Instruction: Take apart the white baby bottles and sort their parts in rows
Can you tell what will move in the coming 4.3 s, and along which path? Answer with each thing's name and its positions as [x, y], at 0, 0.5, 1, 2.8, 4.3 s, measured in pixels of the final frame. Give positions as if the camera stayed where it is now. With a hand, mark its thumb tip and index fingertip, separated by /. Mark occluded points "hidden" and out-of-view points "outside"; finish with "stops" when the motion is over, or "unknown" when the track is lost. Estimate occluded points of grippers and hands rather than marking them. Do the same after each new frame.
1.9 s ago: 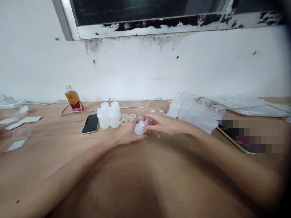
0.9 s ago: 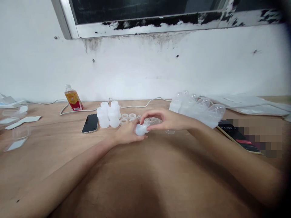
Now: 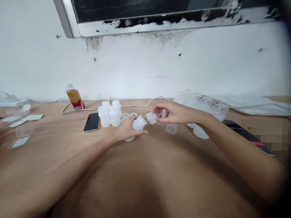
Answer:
white bottle body: [135, 127] [103, 126] [104, 122] stops
white bottle body: [206, 126] [206, 126] [206, 126] [208, 125] [142, 129]
translucent screw ring: [151, 118] [151, 136] [151, 136] [136, 128] hidden
clear silicone nipple: [156, 116] [153, 132] [152, 133] [145, 127] hidden
clear dome cap: [221, 111] [221, 111] [221, 111] hidden [164, 119]
left hand: [148, 133]/[140, 122] [108, 129]/[100, 121] [107, 128]/[95, 115] [135, 131]/[136, 124] [153, 135]/[146, 123]
right hand: [159, 120]/[154, 117] [154, 136]/[153, 133] [153, 137]/[152, 133] [201, 111]/[213, 108] [162, 122]/[162, 114]

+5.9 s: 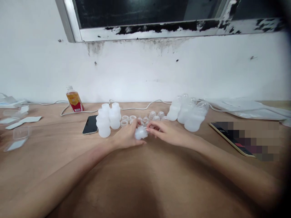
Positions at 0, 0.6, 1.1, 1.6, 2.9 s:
white bottle body: [140, 134] [138, 132] [117, 128] [114, 125] [113, 126]
translucent screw ring: [144, 131] [144, 128] [147, 136] [148, 141] [138, 141]
clear silicone nipple: [148, 129] [150, 126] [151, 132] [150, 137] [141, 135]
left hand: [146, 143]/[141, 125] [147, 141]/[140, 128] [119, 128]/[118, 117] [120, 126]/[121, 113] [138, 142]/[138, 138]
right hand: [148, 128]/[147, 130] [151, 128]/[148, 124] [154, 135]/[148, 132] [151, 140]/[147, 139] [140, 138]/[139, 136]

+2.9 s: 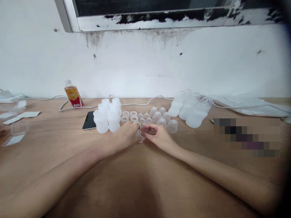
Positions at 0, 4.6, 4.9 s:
white bottle body: [196, 117] [199, 125] [189, 124]
translucent screw ring: [139, 137] [129, 125] [129, 125]
clear silicone nipple: [143, 131] [148, 125] [148, 125]
left hand: [139, 138]/[139, 134] [126, 66]/[130, 61] [141, 86]/[142, 81]
right hand: [142, 134]/[140, 132] [188, 121]/[198, 118] [184, 126]/[191, 127]

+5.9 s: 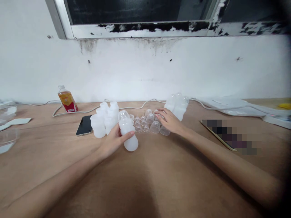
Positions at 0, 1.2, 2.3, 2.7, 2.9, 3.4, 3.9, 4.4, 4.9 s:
white bottle body: [129, 137] [133, 132] [126, 145] [135, 141] [136, 137] [125, 143] [137, 137] [106, 142] [107, 135]
translucent screw ring: [125, 122] [142, 129] [138, 139] [144, 138] [143, 135] [143, 138] [145, 135] [148, 142] [142, 143]
clear silicone nipple: hidden hidden [144, 134] [150, 137] [148, 134] [146, 136] [150, 133] [153, 141] [146, 141]
clear dome cap: [123, 117] [147, 127] [169, 135] [169, 133] stops
left hand: [134, 131]/[132, 126] [138, 139]/[133, 127] [138, 152]/[134, 141] [143, 149]/[138, 135] [144, 144]/[138, 132] [142, 148]/[140, 140] [145, 148]/[138, 133] [113, 144]/[108, 134] [111, 141]/[101, 125]
right hand: [156, 115]/[153, 113] [142, 119]/[138, 131] [163, 137]/[168, 128] [154, 126]/[154, 129] [139, 136]/[144, 140] [147, 146]/[138, 135] [149, 135]/[147, 135] [156, 144]/[154, 140] [147, 142]/[146, 141]

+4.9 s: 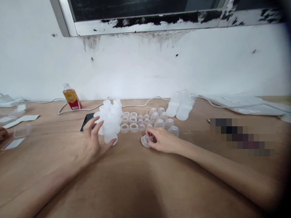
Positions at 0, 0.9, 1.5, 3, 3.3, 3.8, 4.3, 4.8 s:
white bottle body: [184, 110] [184, 110] [184, 110] [136, 150] [127, 153] [126, 153] [147, 143] [142, 142]
translucent screw ring: [145, 141] [137, 136] [137, 134] hidden hidden hidden hidden hidden
translucent screw ring: hidden hidden hidden [146, 138] [138, 134] [136, 135] [152, 138] [150, 140]
clear silicone nipple: [149, 139] [146, 133] stops
clear silicone nipple: hidden hidden hidden hidden [144, 128] [139, 130] [154, 134] [154, 137]
clear dome cap: [191, 97] [191, 97] [191, 97] [157, 133] [175, 106] [171, 132] [174, 132] [177, 132]
left hand: [114, 138]/[104, 122] [137, 140]/[137, 136] [135, 139]/[139, 135] [160, 145]/[154, 136] [151, 137]/[147, 133] [147, 138]/[143, 136] [157, 155]/[151, 129] [153, 153]/[144, 141]
right hand: [151, 140]/[149, 139] [146, 135]/[145, 131] [149, 124]/[150, 119] [150, 140]/[148, 131] [174, 105]/[170, 101] [165, 137]/[162, 129] [152, 132]/[148, 127] [152, 144]/[146, 139]

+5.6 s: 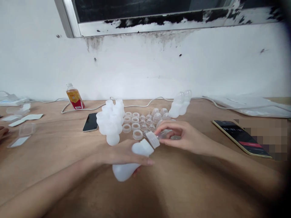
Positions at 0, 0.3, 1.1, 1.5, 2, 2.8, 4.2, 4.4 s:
white bottle body: [130, 162] [91, 138] [100, 131] stops
white bottle body: [183, 107] [183, 107] [183, 107] [183, 107] [183, 107] [186, 105] [122, 167] [120, 161]
translucent screw ring: [152, 140] [151, 148] [147, 153] [139, 151] [128, 136] hidden [128, 134] [128, 134]
clear silicone nipple: [159, 136] [156, 146] [151, 150] [150, 142] [156, 134] stops
clear dome cap: [188, 94] [188, 94] [188, 94] [188, 94] [188, 94] hidden [207, 125] [195, 143]
left hand: [154, 164]/[149, 160] [99, 138]/[96, 128] [110, 142]/[106, 128] [143, 158]/[142, 151] [127, 143]/[129, 144] [131, 138]/[137, 136] [151, 157]/[148, 162] [142, 147]/[139, 152]
right hand: [162, 139]/[156, 135] [157, 149]/[152, 146] [149, 153]/[149, 151] [146, 147]/[144, 148] [156, 136]/[158, 134] [172, 96]/[178, 85] [193, 133]/[197, 124] [188, 145]/[189, 131]

